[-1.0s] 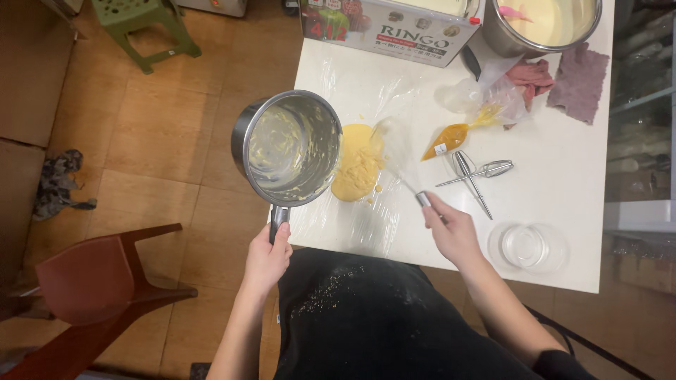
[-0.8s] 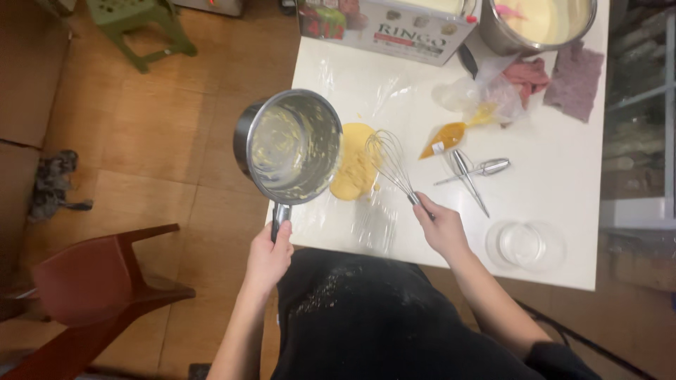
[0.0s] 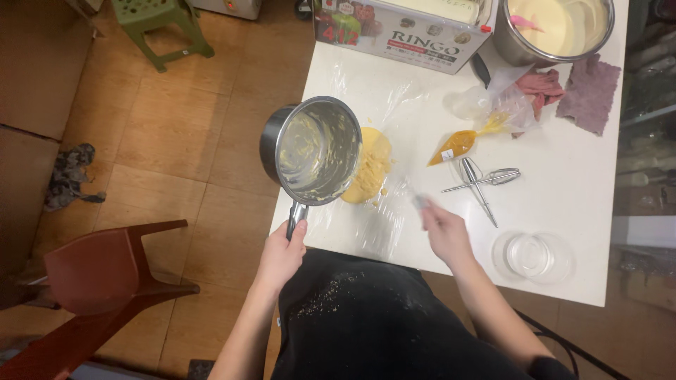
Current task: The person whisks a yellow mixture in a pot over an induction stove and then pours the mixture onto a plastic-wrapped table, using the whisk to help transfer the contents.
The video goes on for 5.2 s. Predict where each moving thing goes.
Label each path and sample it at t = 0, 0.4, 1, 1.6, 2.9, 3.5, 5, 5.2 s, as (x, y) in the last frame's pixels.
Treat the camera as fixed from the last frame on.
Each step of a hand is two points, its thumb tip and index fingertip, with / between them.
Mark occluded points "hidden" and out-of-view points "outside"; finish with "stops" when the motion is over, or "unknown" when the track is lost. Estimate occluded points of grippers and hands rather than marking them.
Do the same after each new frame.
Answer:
stainless steel saucepan: (313, 150) (330, 153) (343, 148) (344, 155) (360, 139) (360, 142) (292, 147) (293, 149)
metal balloon whisk: (413, 193) (385, 171) (368, 162) (380, 166) (380, 187) (408, 148) (406, 206) (416, 162)
left hand: (304, 223)/(303, 241) (312, 221)/(309, 235) (309, 226)/(303, 242) (303, 235)/(294, 251) (314, 227)/(299, 234) (316, 220)/(296, 224) (286, 228)/(284, 240) (287, 229)/(285, 244)
right hand: (430, 211)/(431, 194) (409, 192)/(405, 173) (396, 177)/(383, 158) (414, 173)/(397, 158) (416, 190)/(411, 208) (438, 172)/(435, 153) (420, 225)/(419, 215) (430, 181)/(426, 172)

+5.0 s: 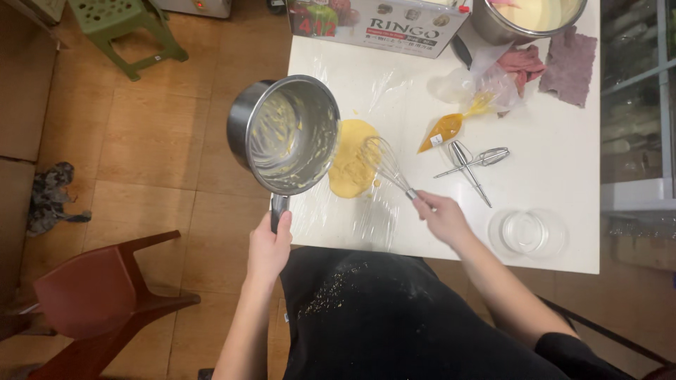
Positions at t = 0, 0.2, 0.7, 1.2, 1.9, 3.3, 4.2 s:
stainless steel saucepan: (285, 134) (286, 136) (282, 136) (282, 133) (290, 134) (285, 101) (262, 129)
metal balloon whisk: (401, 184) (408, 139) (413, 98) (423, 106) (416, 119) (401, 190) (393, 167)
left hand: (287, 214)/(286, 227) (288, 215)/(288, 231) (289, 217)/(292, 228) (292, 216)/(296, 228) (293, 216)/(295, 231) (271, 195)/(275, 217) (247, 214)/(252, 235)
right hand: (417, 200)/(415, 191) (423, 157)/(418, 148) (437, 108)/(426, 99) (438, 125)/(439, 121) (429, 125)/(422, 141) (430, 201)/(413, 209) (400, 216)/(405, 187)

